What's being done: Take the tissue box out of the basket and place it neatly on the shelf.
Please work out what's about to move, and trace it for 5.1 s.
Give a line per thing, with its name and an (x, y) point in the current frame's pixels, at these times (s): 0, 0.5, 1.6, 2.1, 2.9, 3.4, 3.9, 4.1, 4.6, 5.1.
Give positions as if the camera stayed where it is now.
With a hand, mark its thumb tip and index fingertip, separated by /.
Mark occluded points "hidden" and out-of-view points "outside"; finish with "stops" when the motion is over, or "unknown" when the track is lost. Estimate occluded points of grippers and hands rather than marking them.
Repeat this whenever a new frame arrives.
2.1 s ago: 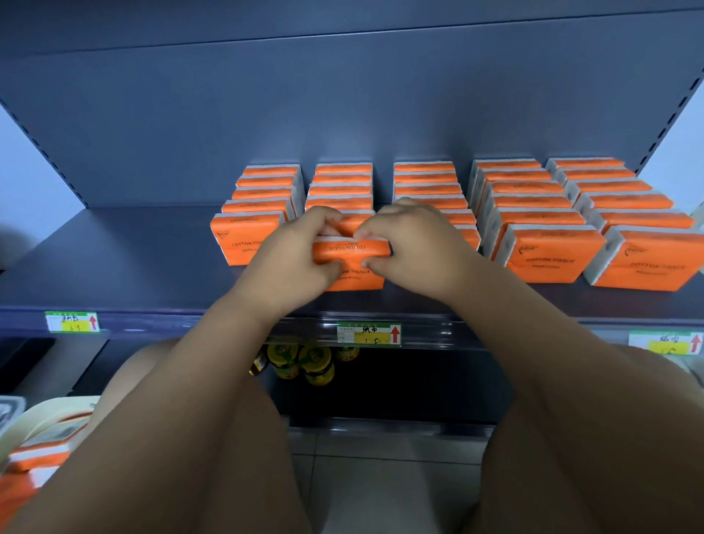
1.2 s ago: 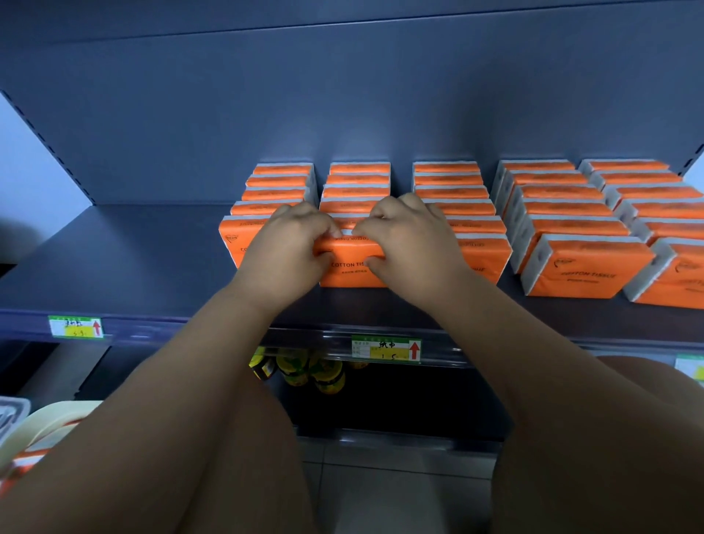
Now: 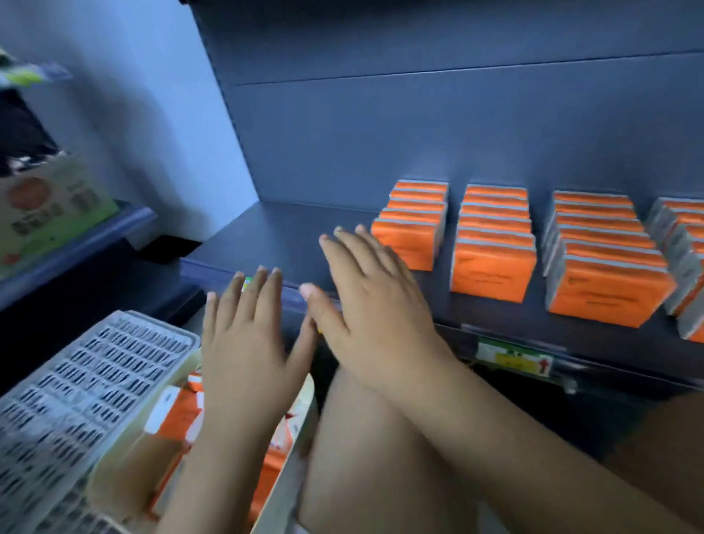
orange tissue pack: hidden (217, 505) (262, 457) (227, 449) (271, 301) (399, 224) (416, 246) (403, 250) (394, 258) (394, 246)
orange tissue pack: hidden hidden (195, 488) (172, 465) (200, 339) (306, 262) (351, 252) (344, 256) (337, 271) (343, 275)
left hand: (303, 319)/(272, 280) (156, 481)/(121, 473) (215, 470)/(175, 473) (145, 443)/(147, 444) (196, 332)/(179, 325) (305, 267)/(283, 234) (351, 258)/(357, 221) (351, 257)/(354, 224) (358, 266)/(352, 239) (346, 277)/(363, 238)
right hand: (310, 284)/(328, 240) (184, 448)/(213, 409) (221, 503)/(240, 473) (222, 405)/(256, 432) (281, 292)/(291, 285) (397, 224)/(399, 192) (417, 240)/(420, 214) (407, 245)/(409, 221) (423, 249)/(403, 235) (398, 257)/(380, 219)

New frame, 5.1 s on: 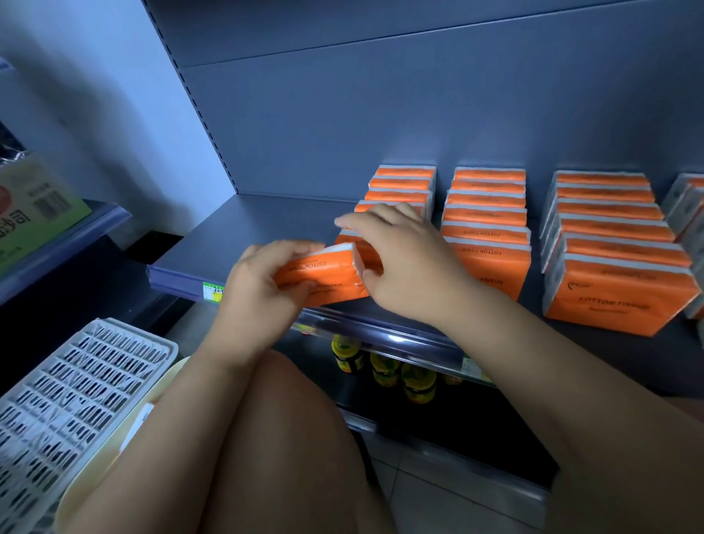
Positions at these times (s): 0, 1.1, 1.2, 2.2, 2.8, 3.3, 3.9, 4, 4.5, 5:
orange tissue pack: (322, 275) (361, 278) (362, 279) (371, 278) stops
orange tissue pack: hidden hidden hidden hidden hidden (162, 533) (171, 521) (164, 519) (134, 455) (240, 322)
orange tissue pack: (249, 495) (249, 495) (249, 495) (249, 495) (249, 495) (250, 503) (246, 504) (245, 491) (204, 373) (341, 263)
left hand: (307, 290)/(322, 247) (328, 274)/(334, 253) (327, 274)/(335, 254) (207, 330)/(151, 288) (137, 529)/(94, 512) (202, 530)/outside (168, 504)/(163, 513) (154, 511)/(150, 508) (137, 472)/(141, 444) (235, 348)/(234, 302)
right hand: (366, 265)/(343, 222) (396, 279)/(389, 261) (398, 279)/(391, 260) (244, 276)/(268, 228) (182, 491)/(205, 454) (222, 483)/(234, 487) (231, 483)/(236, 485) (216, 463)/(230, 465) (192, 383)/(205, 380) (345, 298)/(343, 289)

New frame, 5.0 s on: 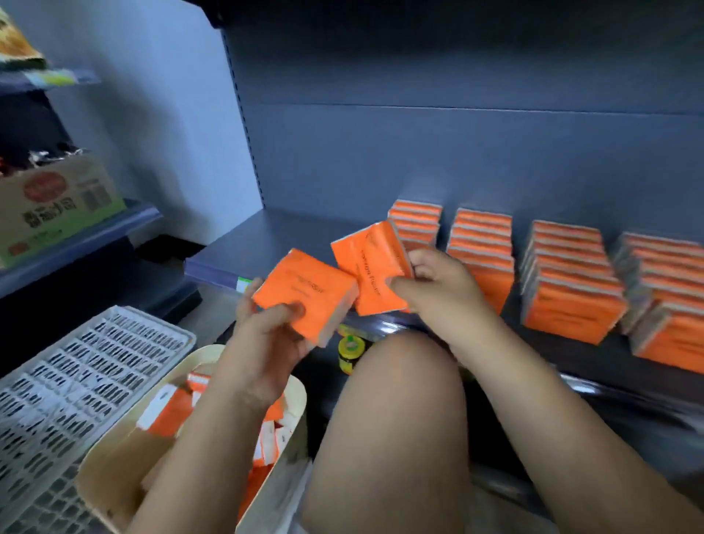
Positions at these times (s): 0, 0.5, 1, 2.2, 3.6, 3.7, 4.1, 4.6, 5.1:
orange tissue pack: (307, 295) (458, 278) (474, 292) (448, 302) stops
orange tissue pack: (374, 266) (551, 278) (589, 263) (603, 320) (590, 326) (590, 325) (582, 322) (573, 320) (587, 329)
left hand: (303, 313)/(293, 285) (458, 270)/(439, 246) (478, 293)/(468, 267) (565, 327)/(568, 293) (562, 336)/(569, 311) (562, 338)/(568, 306) (563, 325)/(567, 286) (577, 339)/(575, 307) (418, 291)/(388, 254)
right hand: (388, 284)/(387, 277) (559, 290)/(555, 276) (605, 279)/(602, 261) (619, 325)/(606, 300) (618, 328)/(624, 312) (619, 327)/(629, 309) (601, 299)/(610, 288) (591, 307)/(606, 295) (437, 269)/(445, 234)

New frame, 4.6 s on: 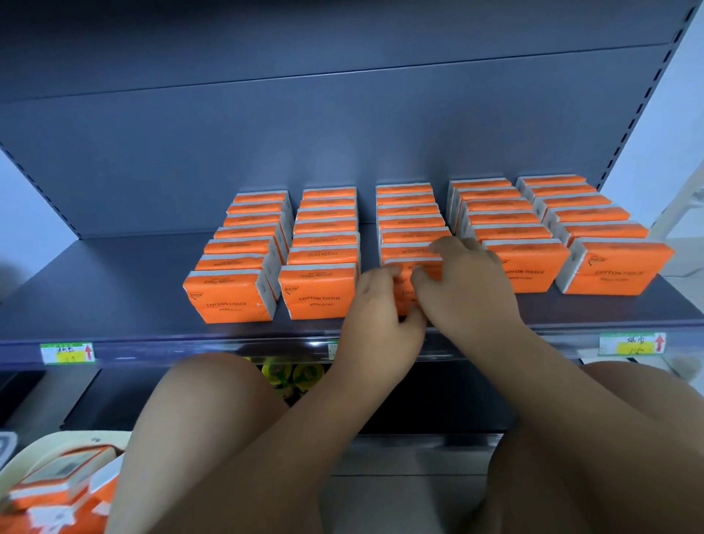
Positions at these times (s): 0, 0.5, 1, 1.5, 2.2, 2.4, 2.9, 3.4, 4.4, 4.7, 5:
orange tissue pack: (409, 285) (426, 285) stops
orange tissue pack: hidden (66, 508) (96, 492) (109, 485) (109, 486) (91, 484) (121, 515) (108, 492) (433, 207) (544, 193) (566, 239)
orange tissue pack: hidden hidden outside outside outside outside outside outside (333, 221) (432, 199) (455, 223)
left hand: (416, 303)/(409, 271) (221, 314)/(182, 275) outside outside outside outside outside outside (327, 223)/(316, 189) (425, 201)/(421, 172) (461, 222)/(461, 191)
right hand: (421, 267)/(434, 250) (220, 287)/(237, 236) outside outside/(120, 501) (101, 493)/(117, 473) (67, 476)/(103, 467) (107, 487)/(130, 475) (92, 450)/(118, 457) (438, 228)/(447, 189) (566, 218)/(552, 169) (593, 263)/(584, 228)

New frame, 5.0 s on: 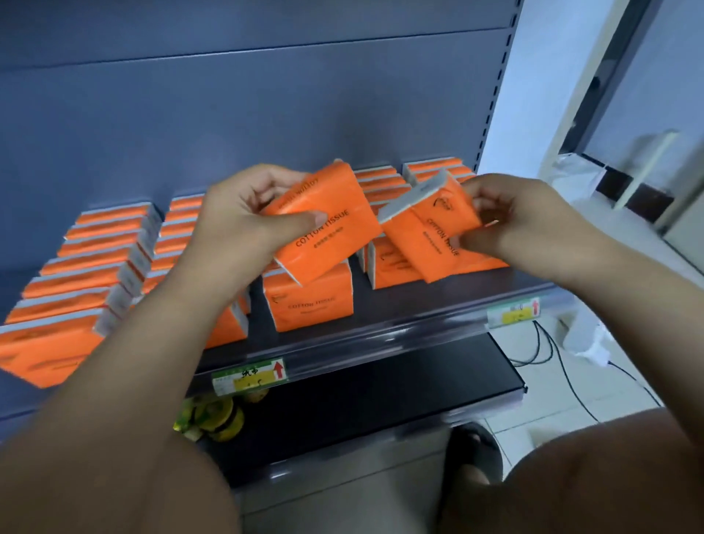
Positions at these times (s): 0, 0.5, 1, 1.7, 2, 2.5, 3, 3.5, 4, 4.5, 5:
orange tissue pack: (432, 225) (433, 256) (412, 272) (415, 265) stops
orange tissue pack: (322, 221) (346, 197) (367, 205) (461, 241) (523, 228) (519, 250) (515, 256) (514, 257) (512, 254) (515, 253) (507, 262)
left hand: (323, 220)/(316, 186) (328, 189)/(327, 177) (347, 196)/(346, 180) (464, 240)/(461, 200) (483, 235)/(481, 198) (452, 266)/(475, 231) (471, 270)/(472, 238) (473, 254)/(471, 234) (469, 253)/(468, 236) (471, 253)/(467, 239) (470, 231)/(457, 214)
right hand: (462, 245)/(447, 212) (463, 267)/(432, 237) (438, 271)/(408, 238) (495, 235)/(484, 198) (556, 232)/(552, 206) (551, 253)/(546, 230) (544, 264)/(542, 243) (527, 260)/(533, 241) (523, 257)/(532, 237) (529, 253)/(533, 242) (497, 221)/(499, 200)

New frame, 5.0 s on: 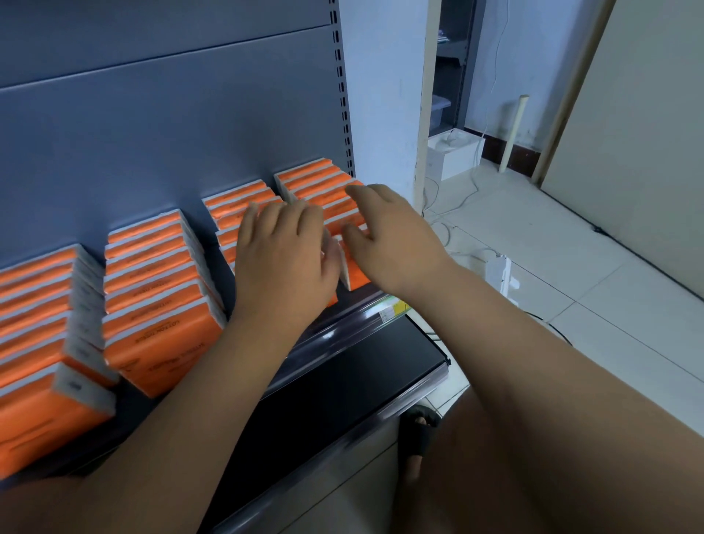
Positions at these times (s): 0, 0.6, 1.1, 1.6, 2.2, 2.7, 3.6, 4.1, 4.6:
left hand: (326, 236)/(313, 221) outside unknown
right hand: (349, 221)/(350, 198) outside unknown

